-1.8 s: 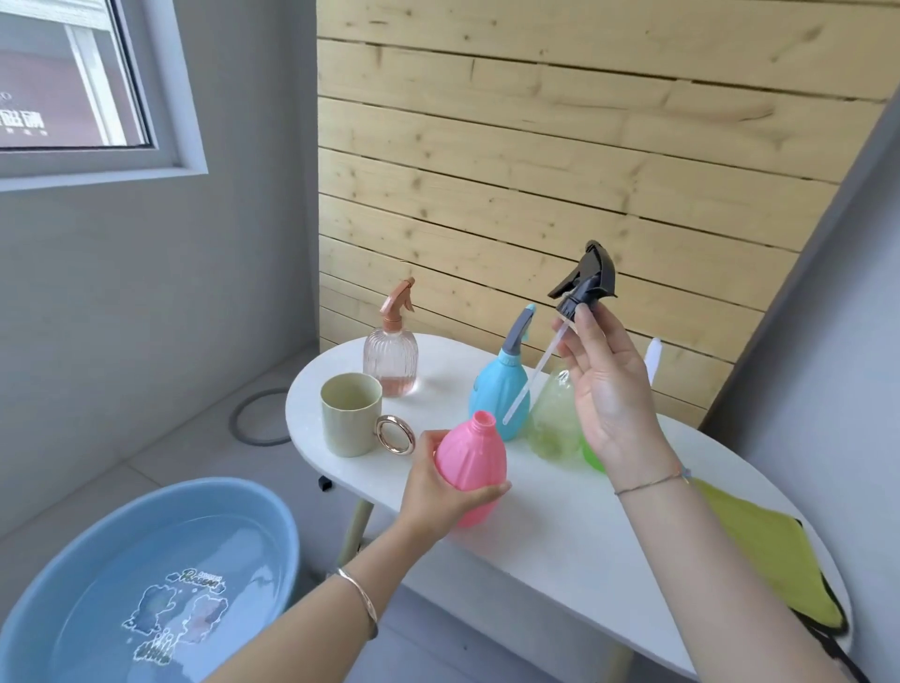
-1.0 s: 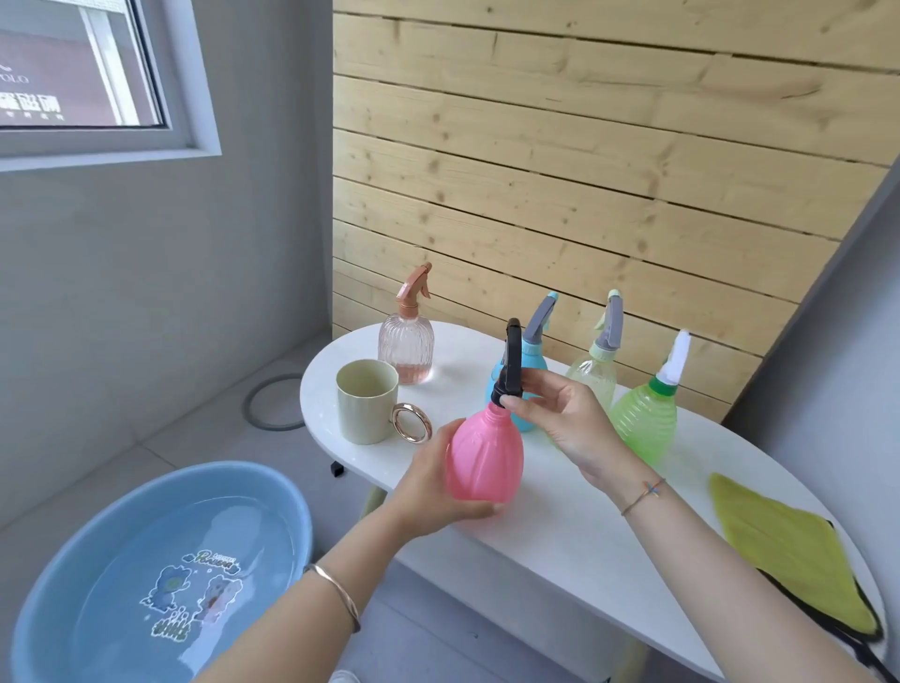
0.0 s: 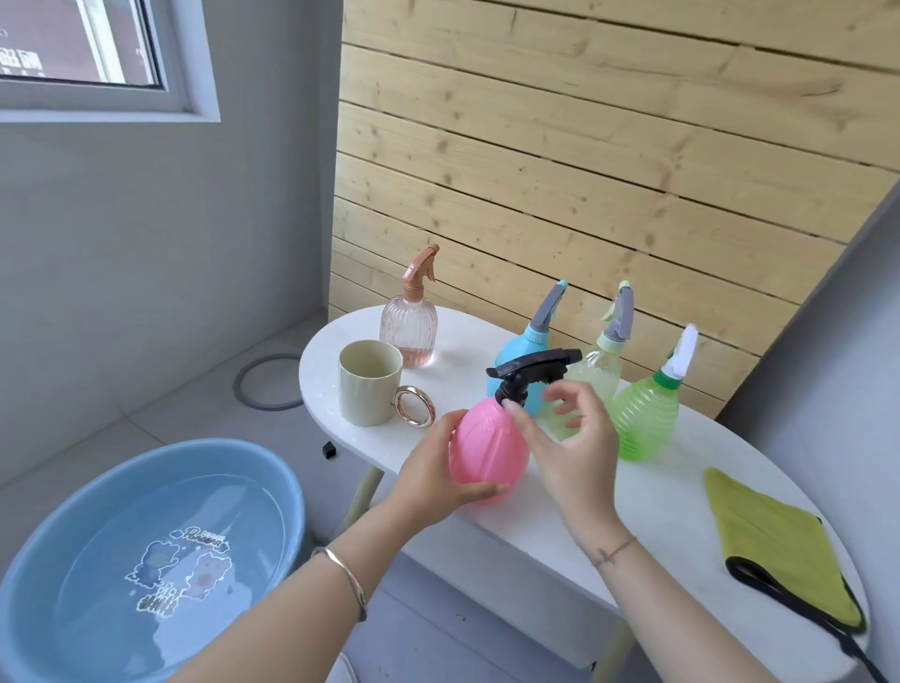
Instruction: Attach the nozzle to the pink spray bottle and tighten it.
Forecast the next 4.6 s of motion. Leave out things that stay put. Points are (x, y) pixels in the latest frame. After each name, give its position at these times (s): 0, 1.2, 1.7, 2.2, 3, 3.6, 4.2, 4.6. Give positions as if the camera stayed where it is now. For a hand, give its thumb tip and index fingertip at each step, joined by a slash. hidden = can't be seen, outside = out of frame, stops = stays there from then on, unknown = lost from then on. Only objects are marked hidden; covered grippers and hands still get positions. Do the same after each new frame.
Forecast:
black spray nozzle: (527, 373) (497, 371) (518, 376) (524, 393) (506, 384) (501, 373) (512, 363) (513, 363)
left hand: (502, 486)/(471, 413) (503, 487)/(470, 412) (502, 486)/(471, 413) (503, 486)/(470, 413) (508, 483)/(476, 412) (513, 474)/(484, 410) (507, 478)/(489, 405) (492, 474)/(476, 394)
right hand: (508, 399)/(540, 391) (498, 369)/(526, 365) (529, 384)/(509, 348) (503, 331)/(512, 350) (505, 412)/(497, 372) (491, 396)/(495, 388) (497, 407)/(498, 385) (499, 410)/(495, 381)

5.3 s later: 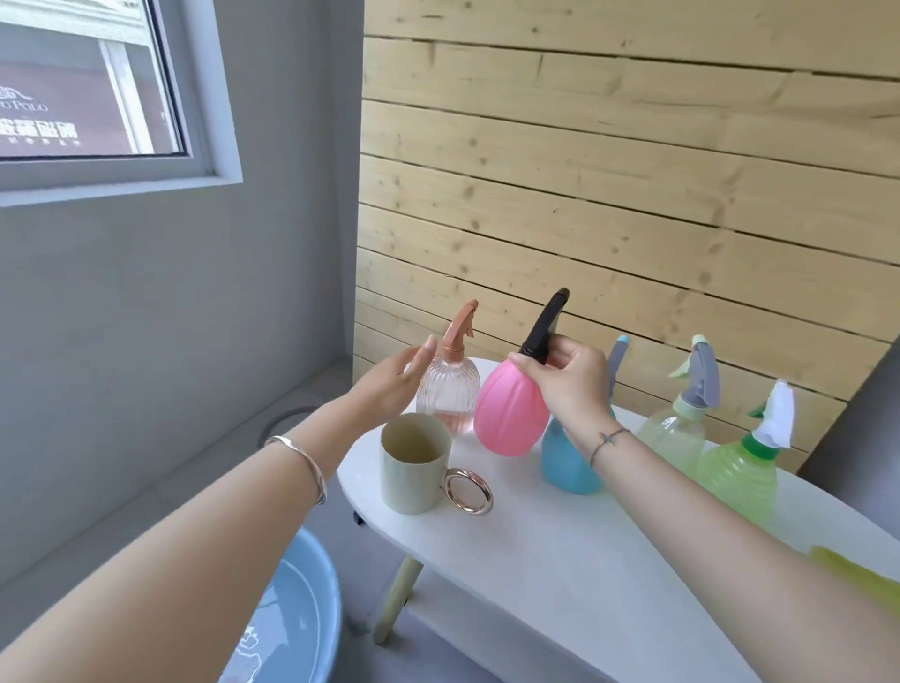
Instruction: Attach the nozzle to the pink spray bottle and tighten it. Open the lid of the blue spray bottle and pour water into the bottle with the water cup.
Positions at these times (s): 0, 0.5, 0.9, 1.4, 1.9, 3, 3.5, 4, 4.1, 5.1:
black spray nozzle: (544, 327) (528, 343) stops
blue spray bottle: (571, 453) (571, 453) (571, 453) (581, 448) (651, 489) (733, 437) (724, 452) (706, 450) (697, 452) (514, 470)
grey and blue spray nozzle: (616, 363) (616, 363) (616, 363) (604, 366) (713, 369) (863, 323) (826, 313) (817, 330) (815, 340) (589, 516)
left hand: (437, 340)/(431, 348) (460, 363)/(443, 358) (460, 367)/(448, 363) (543, 420)/(511, 353) (692, 533)/(611, 433) (680, 415)/(645, 433) (651, 401)/(672, 454) (702, 445)/(648, 418) (670, 424)/(643, 437) (518, 492)/(510, 467)
right hand: (512, 351)/(520, 342) (501, 368)/(507, 357) (509, 377)/(521, 348) (577, 398)/(592, 381) (676, 399)/(674, 389) (848, 350)/(807, 338) (823, 348)/(780, 332) (805, 358)/(758, 341) (803, 365)/(761, 352) (581, 549)/(595, 550)

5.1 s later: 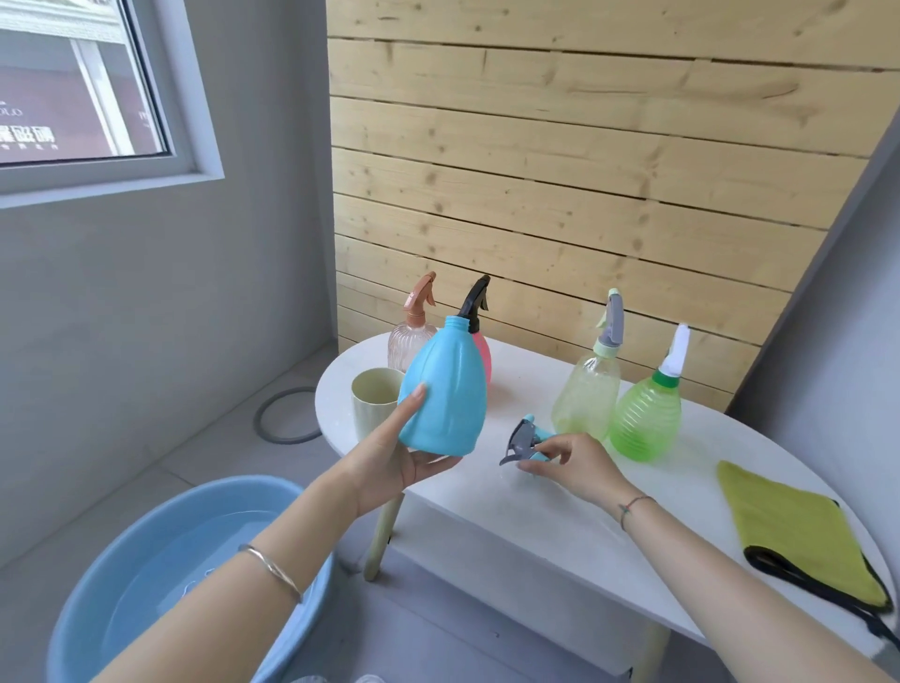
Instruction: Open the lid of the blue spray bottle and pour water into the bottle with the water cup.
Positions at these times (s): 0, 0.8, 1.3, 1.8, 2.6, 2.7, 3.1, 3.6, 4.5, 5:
cream mug with metal ring handle: (377, 404) (394, 400) (333, 407) (218, 523) (252, 569) (248, 572) (235, 564) (216, 540) (205, 536) (198, 533)
blue spray bottle: (444, 390) (339, 400) (192, 446) (106, 545) (117, 594) (119, 595) (127, 595) (156, 603) (166, 608) (167, 609)
left hand: (438, 396)/(451, 397) (351, 408)/(363, 395) (186, 430)/(209, 431) (120, 535)/(91, 537) (153, 592)/(106, 576) (152, 596)/(111, 575) (158, 600)/(124, 575) (184, 616)/(153, 583) (189, 620)/(167, 591) (189, 622)/(167, 592)
right hand: (515, 463)/(528, 465) (437, 413)/(429, 418) (380, 406)/(375, 433) (229, 487)/(242, 503) (249, 556)/(265, 556) (249, 558)/(262, 559) (261, 533)/(277, 539) (246, 510)/(262, 514) (214, 514)/(239, 513) (203, 515)/(228, 515)

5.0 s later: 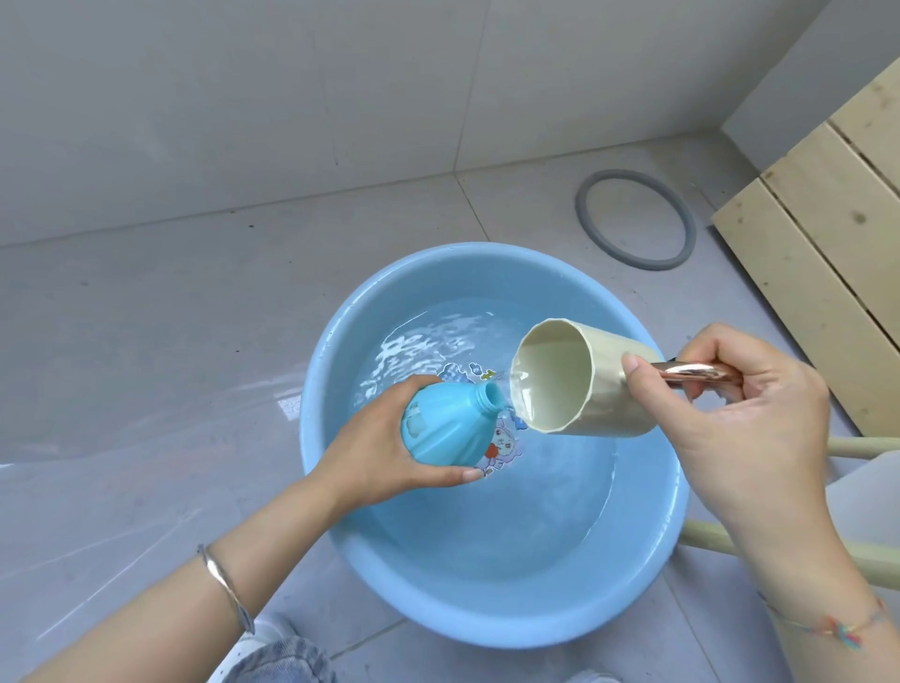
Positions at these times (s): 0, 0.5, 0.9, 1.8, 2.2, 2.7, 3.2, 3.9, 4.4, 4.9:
cream mug with metal ring handle: (585, 377) (574, 368) (569, 359) (584, 342) (570, 434) (554, 431) (583, 373) (570, 354) (566, 339) (551, 332)
blue spray bottle: (450, 421) (450, 422) (450, 421) (446, 415) (440, 408) (439, 406) (444, 411) stops
left hand: (479, 477)/(451, 386) (478, 477)/(449, 385) (478, 474)/(448, 385) (478, 468)/(447, 382) (477, 456)/(445, 381) (474, 455)/(444, 377) (478, 465)/(447, 378) stops
right hand: (627, 360)/(678, 400) (606, 349)/(664, 387) (588, 354)/(640, 386) (634, 326)/(678, 373) (575, 415)/(608, 438) (576, 408)/(610, 440) (657, 354)/(702, 406) (597, 349)/(646, 391) (581, 342)/(623, 381) (556, 349)/(594, 390)

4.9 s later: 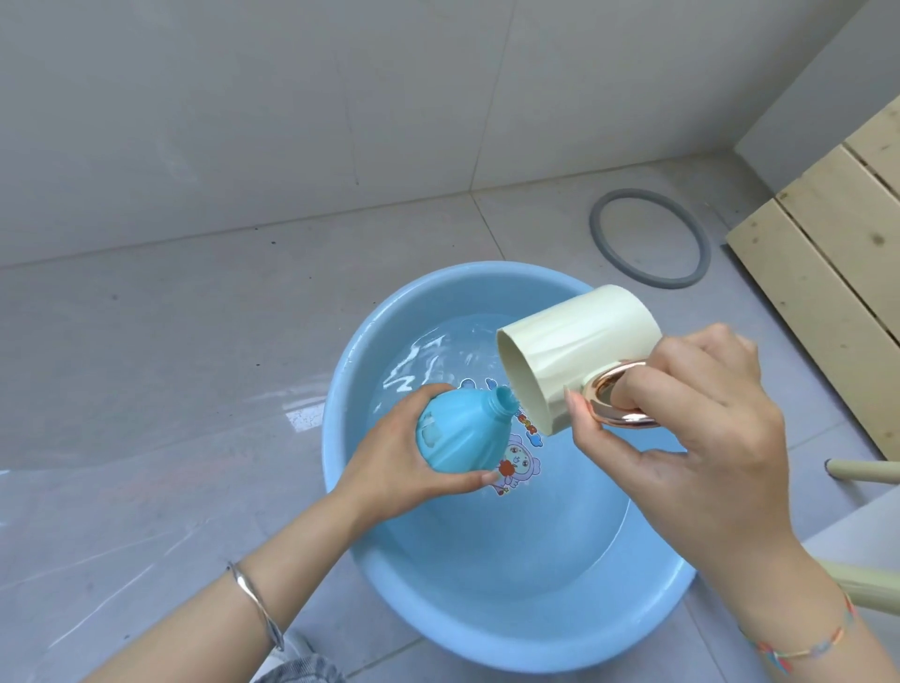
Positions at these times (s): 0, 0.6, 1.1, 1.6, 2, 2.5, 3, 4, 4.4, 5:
cream mug with metal ring handle: (578, 355) (600, 424) (588, 464) (585, 441) (591, 394) (594, 376) (594, 366) (564, 355) (605, 391) (574, 459)
right hand: (583, 372)/(621, 412) (638, 401)/(671, 435) (584, 460)/(615, 471) (624, 418)/(658, 459) (670, 372)/(699, 420) (643, 360)/(686, 406) (626, 350)/(672, 396) (572, 364)/(612, 407) (649, 367)/(683, 403) (571, 450)/(601, 460)

